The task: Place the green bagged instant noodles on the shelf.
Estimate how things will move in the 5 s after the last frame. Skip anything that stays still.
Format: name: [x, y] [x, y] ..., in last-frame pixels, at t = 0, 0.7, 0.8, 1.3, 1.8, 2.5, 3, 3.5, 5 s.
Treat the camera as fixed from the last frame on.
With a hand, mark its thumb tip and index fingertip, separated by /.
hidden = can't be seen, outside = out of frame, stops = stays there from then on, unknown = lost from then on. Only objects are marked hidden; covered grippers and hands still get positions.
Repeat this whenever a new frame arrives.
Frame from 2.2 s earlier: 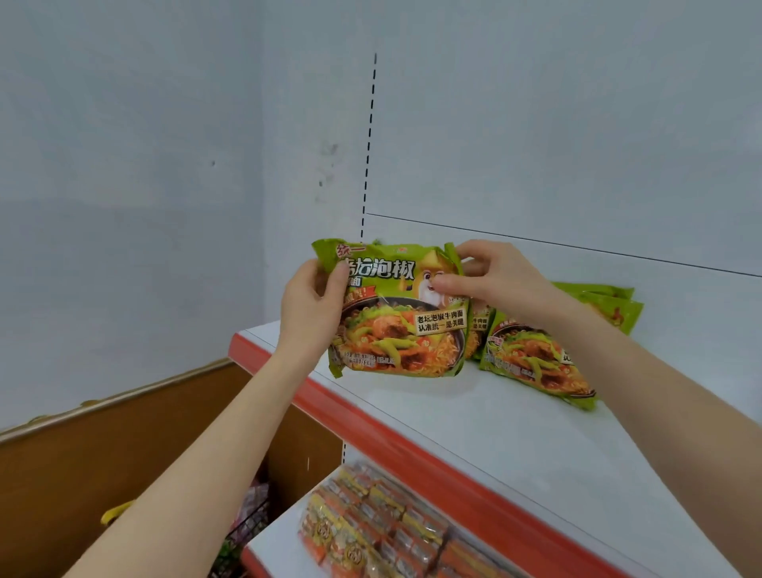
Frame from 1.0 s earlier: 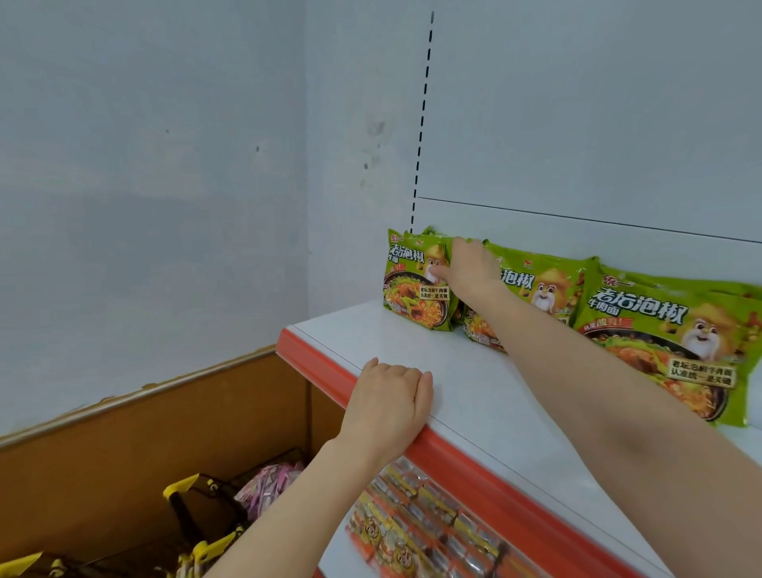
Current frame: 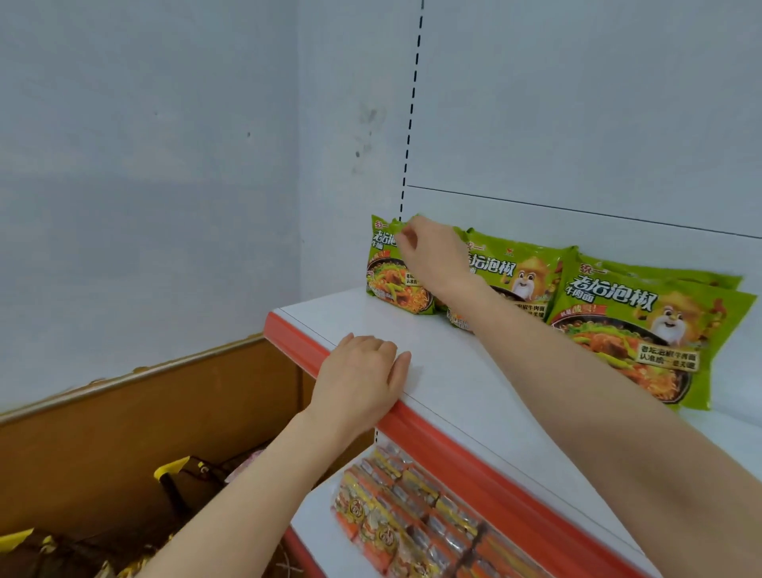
green instant noodle bag: hidden outside outside outside outside outside outside outside [504, 283]
green instant noodle bag: hidden outside outside outside outside outside outside outside [254, 372]
left hand: [406, 344]/[385, 372] outside outside outside outside outside outside outside [193, 314]/[184, 312]
right hand: [403, 227]/[407, 237] [85, 473]/[98, 457] [87, 548]/[103, 524] outside outside outside outside outside [576, 239]/[575, 230]

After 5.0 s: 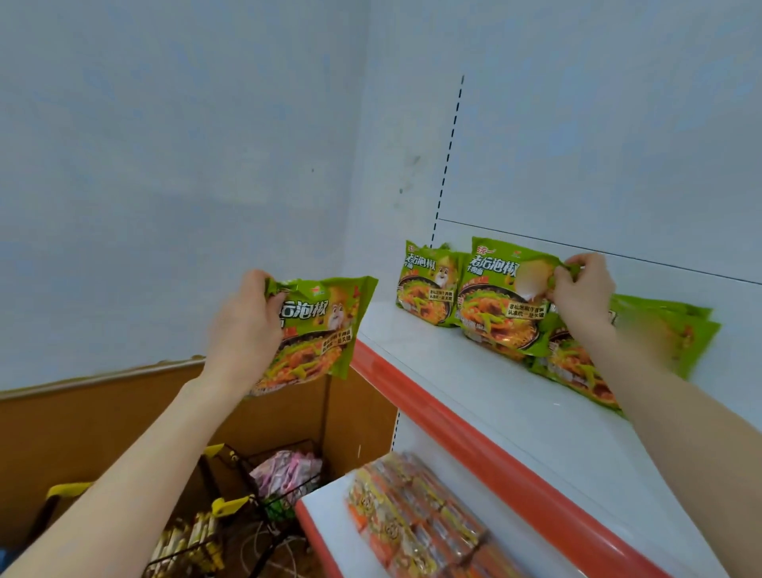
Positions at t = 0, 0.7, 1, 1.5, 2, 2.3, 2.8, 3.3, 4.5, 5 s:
green instant noodle bag: [506, 298] [493, 312] stops
green instant noodle bag: [310, 334] [329, 304] [364, 292] [529, 332] [607, 356] stops
left hand: [278, 286]/[271, 285] [297, 254]/[290, 250] [316, 240]/[310, 241] [474, 286]/[460, 266] [500, 384]/[471, 407] [500, 387]/[468, 407] [486, 388]/[456, 404] [239, 495]/[216, 521] outside outside
right hand: [566, 266]/[568, 261] [541, 289]/[550, 283] [515, 243]/[513, 247] [571, 316]/[576, 302] [647, 350]/[666, 356] [638, 347]/[667, 353] [558, 280]/[559, 267] [227, 359]/[230, 348] outside outside

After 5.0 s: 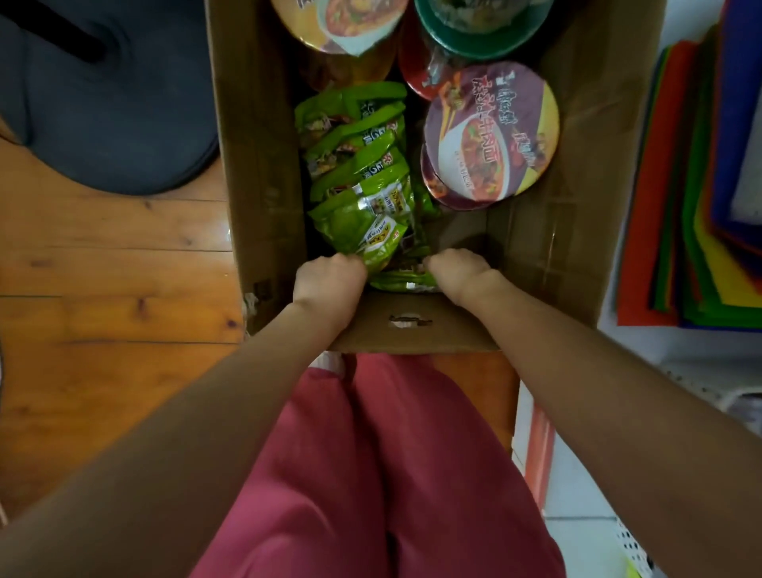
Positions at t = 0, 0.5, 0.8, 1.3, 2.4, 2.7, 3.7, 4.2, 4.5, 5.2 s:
green instant noodle bag: [402, 279] [414, 292] [432, 323] hidden hidden hidden hidden hidden hidden hidden
green instant noodle bag: [371, 232] [390, 232] [373, 119] hidden hidden hidden hidden hidden hidden hidden
left hand: [340, 270]/[344, 261] [309, 264]/[326, 243] [237, 209]/[214, 163] unknown
right hand: [443, 268]/[428, 261] [475, 277]/[444, 266] [577, 302]/[498, 257] unknown

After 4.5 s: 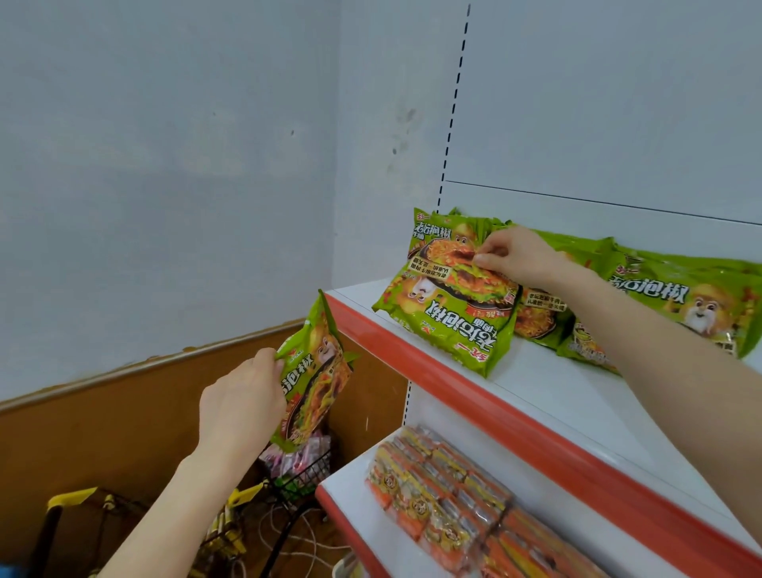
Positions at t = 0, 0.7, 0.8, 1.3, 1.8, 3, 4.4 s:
green instant noodle bag: [454, 298] [442, 327] [443, 327] [448, 319] [433, 247] [423, 259] [423, 259]
green instant noodle bag: [310, 375] [302, 382] [300, 384] [301, 385] [308, 378] [280, 301] [518, 287]
left hand: [274, 356]/[269, 372] [270, 367]/[263, 375] [267, 369]/[260, 374] [266, 384]/[262, 393] [274, 364]/[269, 371] [211, 293]/[218, 302] [479, 372]/[458, 355]
right hand: [471, 255]/[474, 257] [470, 310]/[495, 320] [458, 284]/[470, 291] [407, 288]/[408, 285] [455, 231]/[468, 237] [381, 220]/[380, 218] [536, 285]/[574, 294]

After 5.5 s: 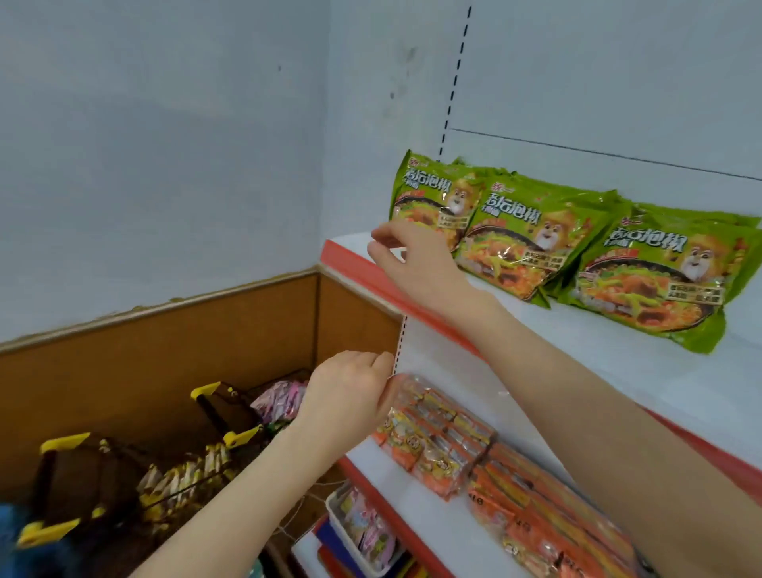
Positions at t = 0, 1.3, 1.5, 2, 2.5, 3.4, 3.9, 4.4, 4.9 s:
green instant noodle bag: hidden outside outside outside outside outside outside [270, 487] [485, 269]
green instant noodle bag: hidden outside outside outside outside outside outside [169, 455] [313, 279]
left hand: [400, 374]/[382, 382] outside outside outside outside outside outside [147, 403]/[138, 405] [286, 224]/[282, 224]
right hand: [373, 242]/[370, 236] outside outside outside outside outside outside [329, 455]/[332, 432] [530, 241]/[546, 216]

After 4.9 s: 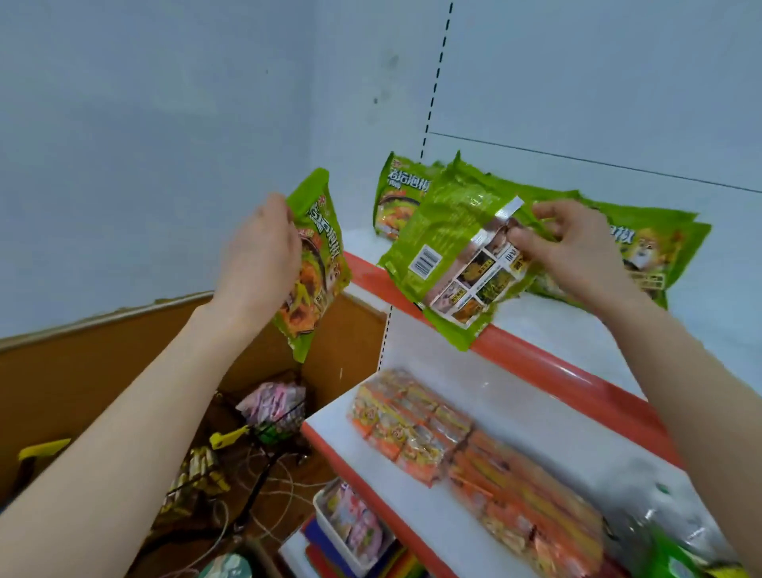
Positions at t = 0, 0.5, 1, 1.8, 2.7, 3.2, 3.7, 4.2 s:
green instant noodle bag: [464, 253] [551, 257] [561, 256] [574, 221] [564, 207] [597, 270] [632, 225] [606, 268]
green instant noodle bag: [310, 265] [403, 209] [423, 219] [429, 223] stops
left hand: [286, 212]/[282, 213] [394, 146]/[384, 146] [416, 159]/[411, 164] [418, 160]/[420, 167] [419, 155]/[416, 162] [419, 160]/[415, 162] [442, 176]/[417, 146] [442, 174]/[418, 148]
right hand: [504, 228]/[519, 207] [566, 205]/[576, 191] [564, 211]/[542, 167] [573, 160]/[570, 149] [592, 158]/[597, 162] [612, 228]/[627, 225] [659, 220]/[661, 215] [632, 269]/[640, 276]

